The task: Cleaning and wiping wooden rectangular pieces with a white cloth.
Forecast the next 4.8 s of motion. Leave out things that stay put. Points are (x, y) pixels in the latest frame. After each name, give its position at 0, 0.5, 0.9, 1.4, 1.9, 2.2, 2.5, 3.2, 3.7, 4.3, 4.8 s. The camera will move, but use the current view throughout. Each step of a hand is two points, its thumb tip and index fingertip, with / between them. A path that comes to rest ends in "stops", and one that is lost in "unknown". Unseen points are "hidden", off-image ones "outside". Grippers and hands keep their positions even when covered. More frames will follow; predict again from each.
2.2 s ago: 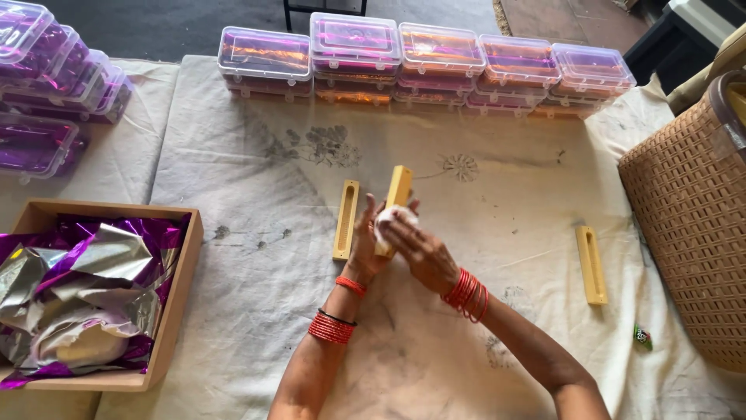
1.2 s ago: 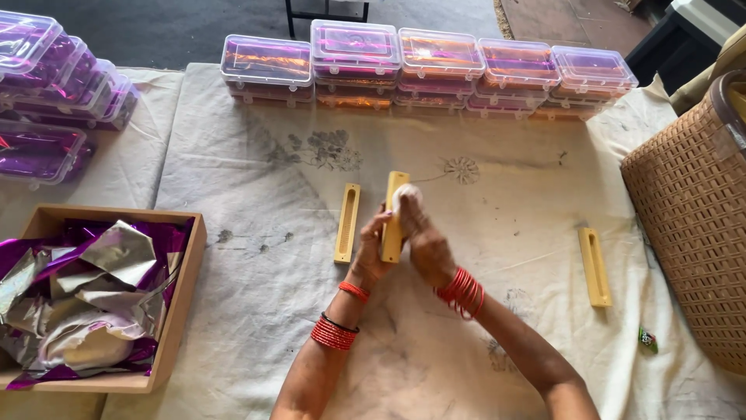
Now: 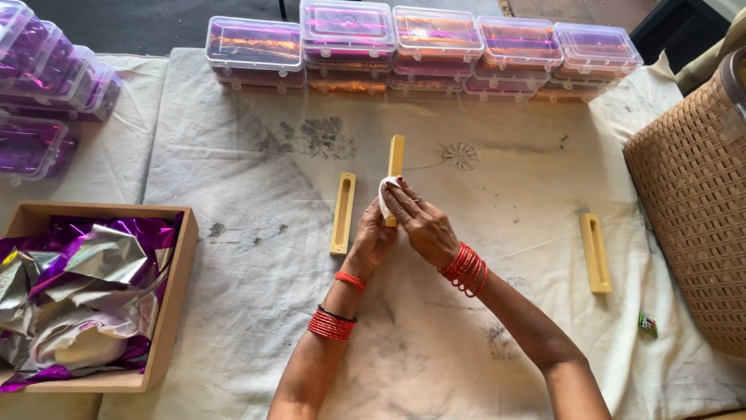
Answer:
yellow wooden rectangular piece: (394, 180) (400, 189) (378, 176) (381, 173) (394, 188) (386, 188) (402, 185) (402, 193) (390, 187) (395, 189) (399, 194)
white cloth: (390, 196) (405, 163) (390, 203) (393, 200) (407, 207) (423, 214) (437, 175) (415, 175) (429, 162) (432, 159) (455, 156)
left hand: (376, 196)/(391, 186) (386, 201)/(393, 193) (365, 199)/(374, 186) (368, 199)/(377, 182) (390, 202)/(400, 198) (374, 195)/(390, 190) (395, 200)/(406, 190) (400, 205)/(408, 196) (388, 199)/(397, 193) (391, 202)/(398, 193) (393, 205)/(400, 197)
right hand: (409, 211)/(387, 187) (420, 180)/(405, 158) (392, 222)/(377, 200) (394, 215)/(378, 197) (404, 226)/(387, 211) (422, 229)/(404, 221) (448, 191)/(443, 165) (416, 166)/(404, 157) (442, 160)/(430, 154) (434, 165)/(425, 159) (438, 167)/(434, 160)

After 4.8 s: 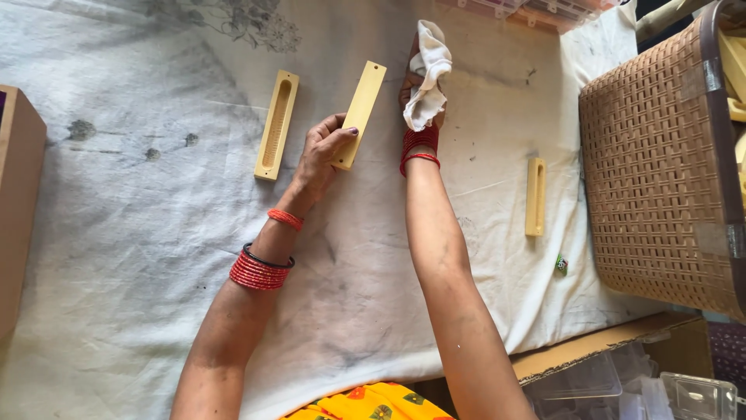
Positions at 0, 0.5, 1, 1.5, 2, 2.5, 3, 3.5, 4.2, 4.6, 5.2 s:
yellow wooden rectangular piece: (359, 115) (358, 118) (360, 118) (360, 118) (339, 111) (342, 107) (338, 102) (336, 104) (359, 120) (346, 109) (351, 104)
white cloth: (428, 73) (420, 75) (399, 77) (386, 80) (343, 64) (347, 63) (333, 106) (323, 148) (362, 99) (339, 146) (339, 119)
left hand: (352, 130)/(359, 120) (351, 134)/(358, 122) (353, 133)/(359, 121) (353, 133)/(360, 121) (323, 112)/(339, 114) (325, 109)/(339, 111) (311, 115)/(330, 107) (278, 107)/(331, 107) (294, 111)/(353, 107) (287, 106)/(344, 111) (298, 112)/(316, 101)
right hand: (407, 85)/(402, 76) (405, 85)/(406, 75) (420, 68)/(404, 62) (400, 75)/(395, 62) (354, 86)/(346, 51) (347, 94)/(344, 50) (342, 136)/(327, 119) (347, 183)/(321, 160) (387, 141)/(361, 106) (365, 170)/(337, 145) (352, 142)/(340, 122)

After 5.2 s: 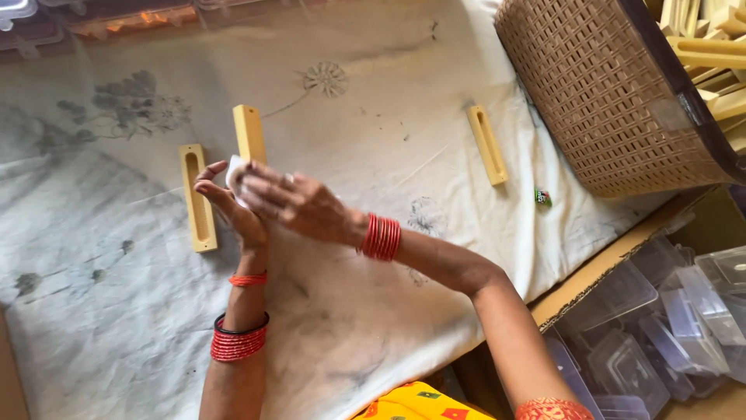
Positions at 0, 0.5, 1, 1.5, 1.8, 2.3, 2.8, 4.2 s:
yellow wooden rectangular piece: (253, 157) (253, 157) (271, 159) (272, 156) (269, 151) (276, 157) (272, 145) (268, 151)
white cloth: (242, 178) (246, 178) (264, 164) (266, 150) (263, 145) (258, 153) (258, 136) (254, 140)
left hand: (199, 190)/(221, 167) (211, 184)/(227, 170) (284, 164)/(235, 148) (425, 269)/(429, 246) (440, 263)/(420, 234) (441, 263)/(416, 234) (393, 271)/(397, 243) (444, 327)/(398, 266)
right hand: (268, 193)/(243, 182) (272, 205)/(249, 195) (284, 187)/(268, 170) (282, 165)/(255, 147) (397, 246)/(387, 221) (369, 218)/(379, 197) (267, 150)/(248, 130) (254, 154)/(245, 133)

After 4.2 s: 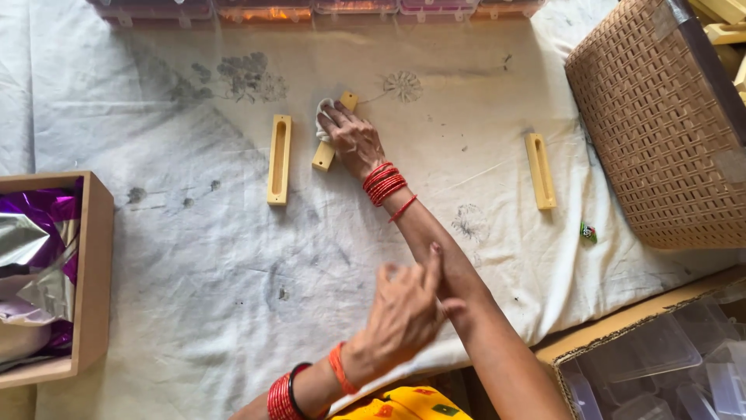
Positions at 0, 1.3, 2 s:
left hand: (465, 305)/(432, 242) (344, 173)/(323, 148) (317, 154)/(278, 109)
right hand: (323, 132)/(319, 113) (322, 133)/(317, 115) (342, 153)/(312, 130)

